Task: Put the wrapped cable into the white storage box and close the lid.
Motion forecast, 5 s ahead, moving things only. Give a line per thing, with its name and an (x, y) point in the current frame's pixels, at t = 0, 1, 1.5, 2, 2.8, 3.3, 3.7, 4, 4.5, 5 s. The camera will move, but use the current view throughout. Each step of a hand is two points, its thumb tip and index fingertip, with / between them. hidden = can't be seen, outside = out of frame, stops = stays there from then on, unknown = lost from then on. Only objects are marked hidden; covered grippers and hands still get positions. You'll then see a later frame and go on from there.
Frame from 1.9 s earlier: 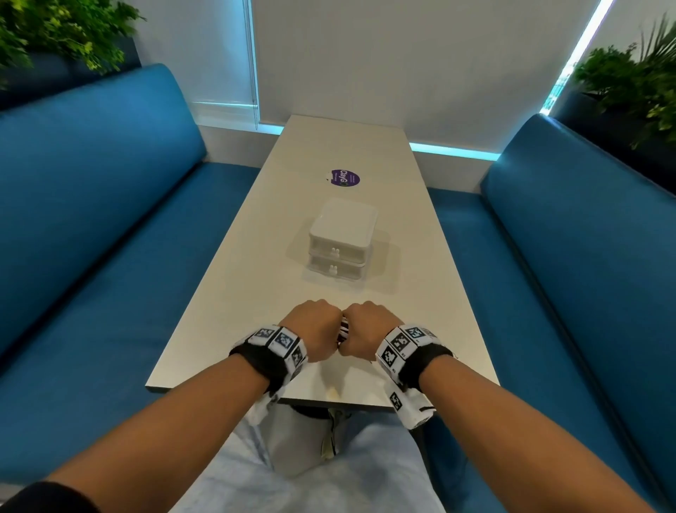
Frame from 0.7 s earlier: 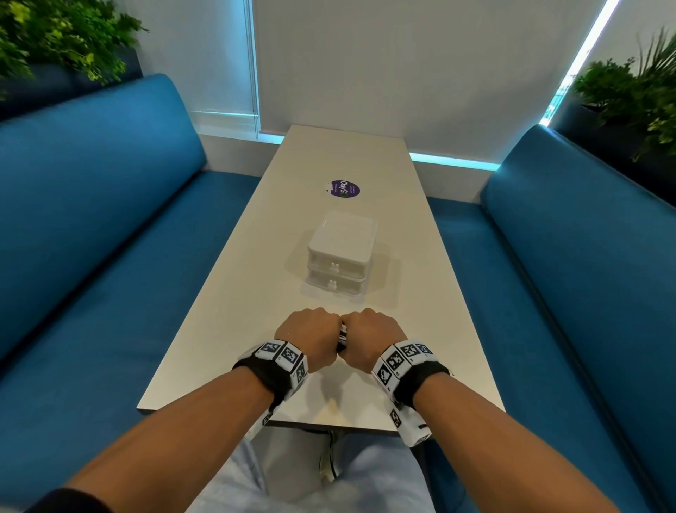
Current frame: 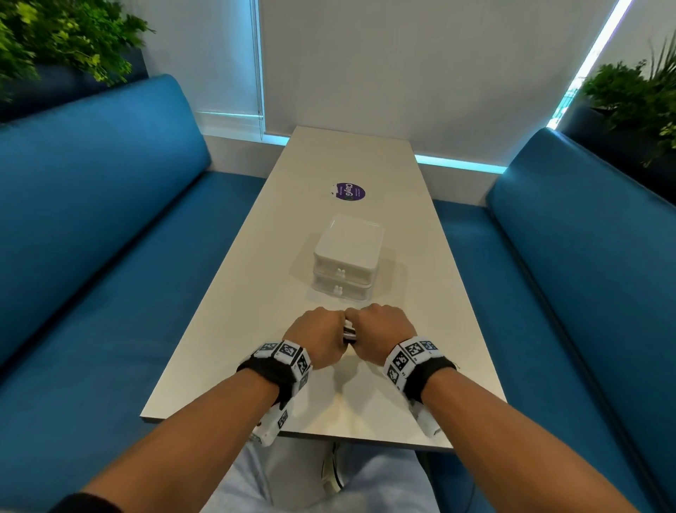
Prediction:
black and white cable bundle: (349, 331) (350, 291) (342, 308) (344, 307) (343, 311) (353, 333) (345, 328) (340, 331) (339, 336) (345, 336)
clear plastic drawer: (342, 288) hidden hidden (343, 338) (344, 355) stops
left hand: (338, 338)/(341, 333) (347, 328)/(331, 348) (344, 322)/(339, 331) (324, 312)/(306, 314) (315, 345)/(305, 337) (311, 324)/(339, 277) (334, 340)/(336, 279) (328, 342)/(337, 279) (322, 317)/(334, 278) (329, 316)/(334, 282)
right hand: (357, 332)/(353, 326) (361, 308)/(354, 289) (355, 325)/(352, 300) (356, 323)/(351, 300) (359, 323)/(355, 305) (373, 343)/(377, 323) (335, 352)/(372, 320) (351, 351)/(367, 317) (340, 349)/(365, 326) (357, 335)/(362, 318)

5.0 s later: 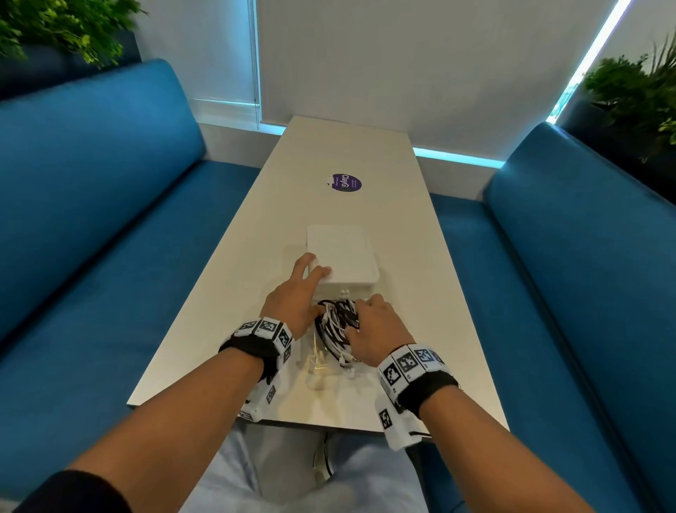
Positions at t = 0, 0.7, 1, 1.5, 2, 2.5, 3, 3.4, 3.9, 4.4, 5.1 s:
black and white cable bundle: (337, 327) (333, 329) (332, 331) (337, 329) (338, 326) (336, 324) (339, 323) (350, 325) (346, 323) (345, 320) (344, 311)
clear plastic drawer: (337, 345) (337, 345) (337, 345) (337, 345) (337, 345) (337, 345) (337, 345) (337, 345) (345, 333) (345, 330) (344, 321)
left hand: (321, 306)/(327, 273) (316, 297)/(329, 274) (319, 303)/(326, 276) (324, 302)/(332, 267) (321, 305)/(332, 265) (318, 304)/(334, 267) (334, 314)/(334, 267) (339, 320)/(333, 268) (333, 308)/(336, 268) (332, 332)/(336, 266) (316, 305)/(330, 269)
right hand: (349, 326)/(354, 309) (353, 331)/(340, 331) (340, 325)/(341, 325) (350, 321)/(348, 330) (343, 312)/(359, 328) (341, 322)/(345, 316) (354, 313)/(347, 313) (364, 320)/(388, 325) (350, 318)/(370, 342) (342, 325)/(376, 328) (342, 308)/(371, 316)

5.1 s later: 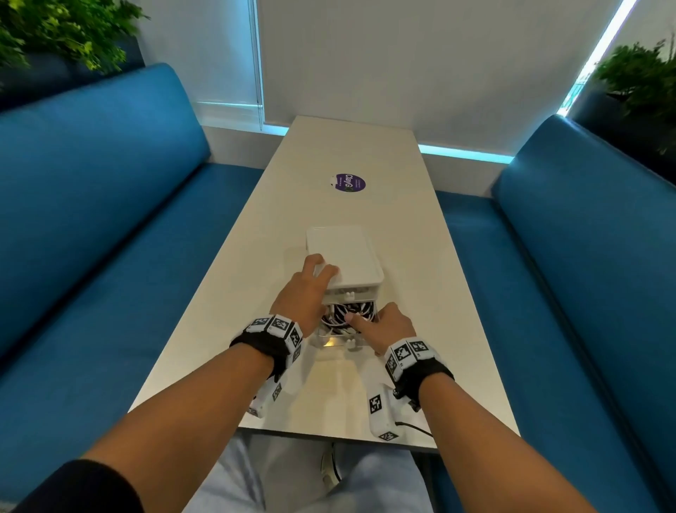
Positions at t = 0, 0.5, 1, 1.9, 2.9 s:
white storage box: (344, 262) (345, 262) (352, 265) (350, 271) (350, 276)
left hand: (318, 311)/(332, 274) (315, 311)/(325, 271) (335, 313)/(332, 274) (324, 321)/(332, 268) (319, 314)/(317, 300)
right hand: (345, 313)/(375, 321) (340, 306)/(379, 317) (349, 313)/(380, 320) (363, 332)/(378, 294) (370, 319)/(376, 302)

